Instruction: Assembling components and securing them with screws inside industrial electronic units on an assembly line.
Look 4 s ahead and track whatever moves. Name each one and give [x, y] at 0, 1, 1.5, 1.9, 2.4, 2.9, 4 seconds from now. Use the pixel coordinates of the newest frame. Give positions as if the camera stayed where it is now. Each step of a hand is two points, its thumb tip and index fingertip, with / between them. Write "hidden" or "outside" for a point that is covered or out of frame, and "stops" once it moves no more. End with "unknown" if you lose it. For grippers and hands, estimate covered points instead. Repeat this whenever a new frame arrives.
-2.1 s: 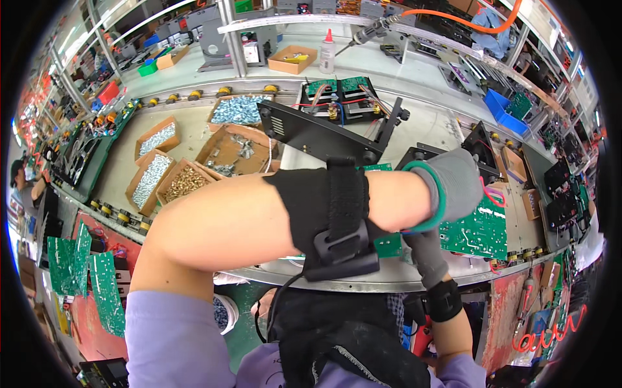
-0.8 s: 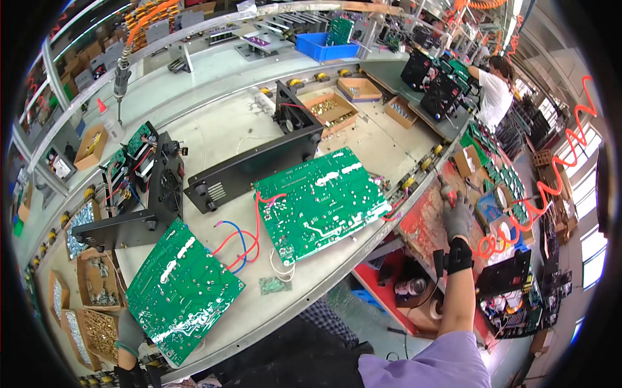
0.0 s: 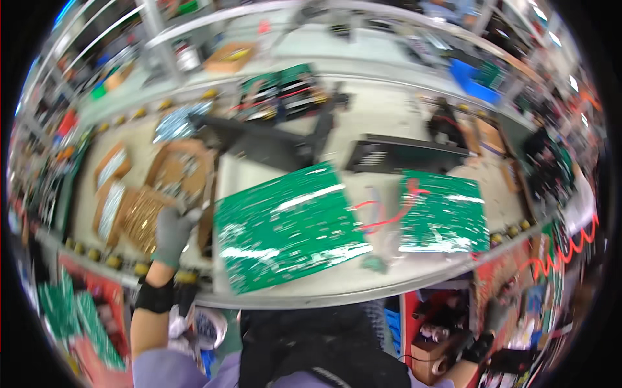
red pneumatic screwdriver: [507, 296] [304, 257] [308, 268] [364, 232] [384, 246] [270, 292] [243, 292]
small metal bracket: hidden hidden hidden hidden [179, 170] [233, 304] [261, 285]
small black screw: hidden [239, 239] [201, 239] [237, 203] [235, 252] [188, 312] [173, 316]
left hand: [198, 212]/[191, 217] [219, 221]/[238, 236] [212, 216]/[237, 228] [189, 182]/[186, 181] [177, 170]/[176, 165] [239, 303]/[238, 301] [260, 292]/[262, 276]
right hand: [496, 298]/[510, 292] [204, 306]/[216, 235] [252, 328]/[230, 274] [325, 289]/[355, 216] [323, 303]/[335, 224] [212, 332]/[196, 279] [178, 333]/[165, 286]

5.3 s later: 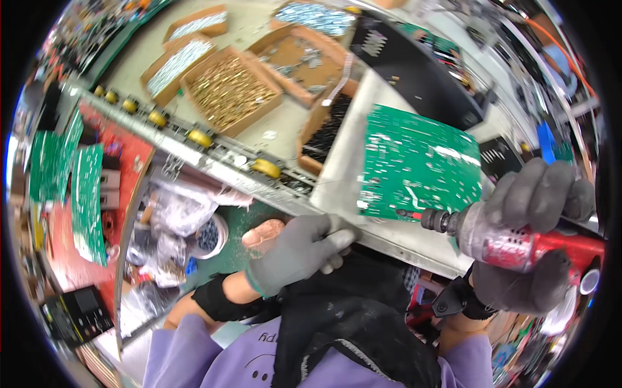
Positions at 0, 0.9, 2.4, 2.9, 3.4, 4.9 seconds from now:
red pneumatic screwdriver: [520, 247] hidden [521, 287] [534, 293] [500, 331] hidden
white padded conveyor pallet: [471, 141] [471, 141] [488, 185] [502, 211] [519, 213] [368, 128]
left hand: [350, 229]/[349, 238] [298, 185]/[293, 173] [435, 238]/[437, 231] [477, 238]/[464, 236] [471, 212]/[464, 208] [278, 73]/[270, 72]
right hand: [544, 287]/[565, 199] [488, 328]/[498, 326] [523, 276]/[524, 273] [533, 278]/[533, 277] [493, 328]/[499, 336] [518, 238]/[513, 240]

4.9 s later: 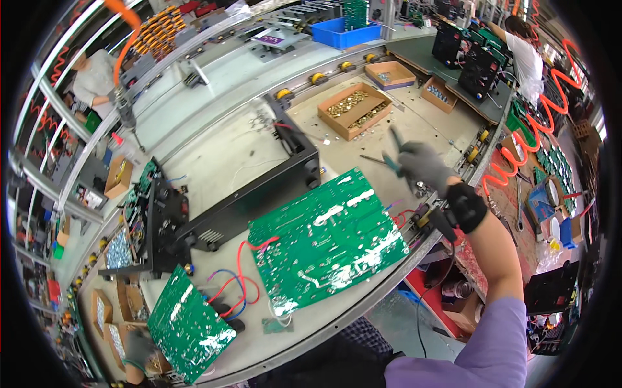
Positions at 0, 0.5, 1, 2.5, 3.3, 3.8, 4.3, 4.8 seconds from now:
green-handled long-nose pliers: [397, 163] [291, 325] [188, 343] hidden [222, 229] [121, 210] [141, 259] [126, 363]
left hand: [138, 328]/[137, 328] [253, 335]/[288, 352] [197, 371]/[237, 354] [309, 305]/[303, 281] [224, 267]/[209, 248] [140, 235]/[125, 233] [141, 255]/[144, 236] [133, 382]/[145, 361]
right hand: [399, 162]/[401, 165] [339, 337]/[319, 344] [294, 325]/[237, 342] [190, 317]/[188, 310] outside/[179, 381] outside/[213, 371] outside/[214, 371] [498, 220]/[504, 203]

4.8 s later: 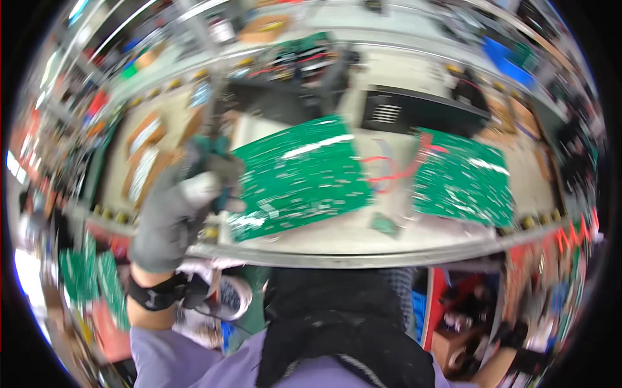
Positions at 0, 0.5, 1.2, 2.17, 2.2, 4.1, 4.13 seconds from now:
red pneumatic screwdriver: hidden hidden [177, 220] [158, 229] [159, 228] [329, 240] [341, 242]
green-handled long-nose pliers: [209, 155] [220, 271] [250, 251] [251, 243] [251, 242] [213, 204] [213, 204]
small metal bracket: hidden hidden [257, 240] [254, 240] [254, 240] [240, 240] [240, 240]
left hand: [203, 183]/[231, 173] [224, 300]/[220, 283] [223, 267]/[216, 262] [225, 265]/[215, 254] [224, 264]/[217, 254] [224, 143]/[225, 142] [227, 141]/[229, 140]
right hand: [530, 283]/[539, 276] [563, 221]/[567, 205] [142, 237]/[119, 163] [153, 233]/[152, 191] [153, 232]/[153, 190] [325, 264]/[379, 194] [341, 267]/[393, 199]

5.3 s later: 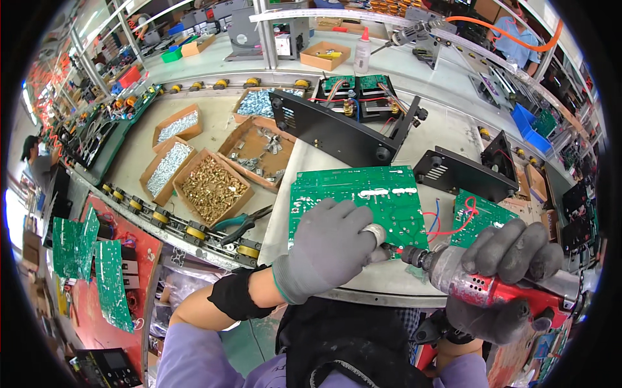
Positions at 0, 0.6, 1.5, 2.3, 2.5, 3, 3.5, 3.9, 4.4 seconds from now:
red pneumatic screwdriver: [491, 289] [472, 263] [510, 238] [494, 227] [493, 229] [489, 235] [485, 237] [483, 237] [478, 234]
small metal bracket: hidden hidden hidden hidden [255, 130] [415, 271] [426, 259] stops
small black screw: [387, 248] [372, 232] [423, 220] [430, 247] [431, 250] [426, 255] [425, 255] [424, 253] [421, 251]
left hand: [378, 259]/[377, 238] [367, 246]/[355, 232] [276, 175]/[275, 174] [259, 149]/[261, 145] [255, 134]/[257, 128] [415, 271]/[418, 274] [429, 254]/[435, 265] [436, 256]/[433, 273] [435, 256]/[436, 274]
right hand: [514, 332]/[532, 274] [499, 302]/[513, 246] [546, 248]/[549, 200] [479, 224]/[489, 192] [480, 226]/[485, 196] [492, 231]/[486, 189] [491, 241]/[484, 194] [489, 241]/[482, 194] [481, 234]/[472, 187]

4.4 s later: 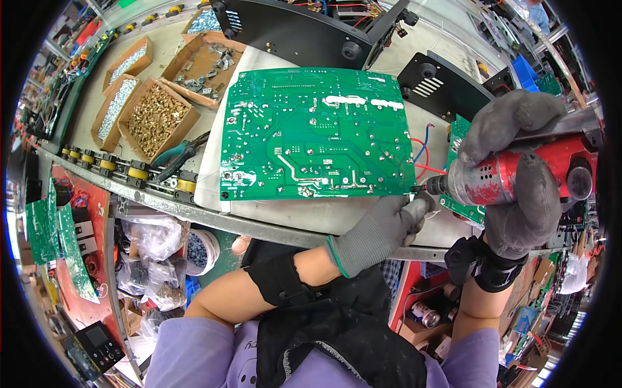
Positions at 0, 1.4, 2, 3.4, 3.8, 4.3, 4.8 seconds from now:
red pneumatic screwdriver: [513, 176] [512, 198] [534, 225] [469, 190] [438, 165] [508, 208] [552, 256]
large green circuit board: [319, 134] [323, 133] [417, 152] stops
small metal bracket: [413, 197] hidden [448, 195] stops
small black screw: hidden hidden hidden [308, 117] [332, 139] [413, 133] [509, 205]
left hand: [424, 197]/[424, 220] [371, 188]/[390, 158] [207, 86]/[210, 84] [300, 104]/[305, 125] [321, 116]/[329, 143] [228, 69]/[232, 65] [219, 62]/[211, 57]
right hand: [519, 177]/[502, 94] [512, 195]/[521, 132] [558, 232]/[562, 182] [542, 257]/[549, 171] [500, 269]/[532, 139] [559, 207]/[550, 213] [565, 262]/[576, 239]

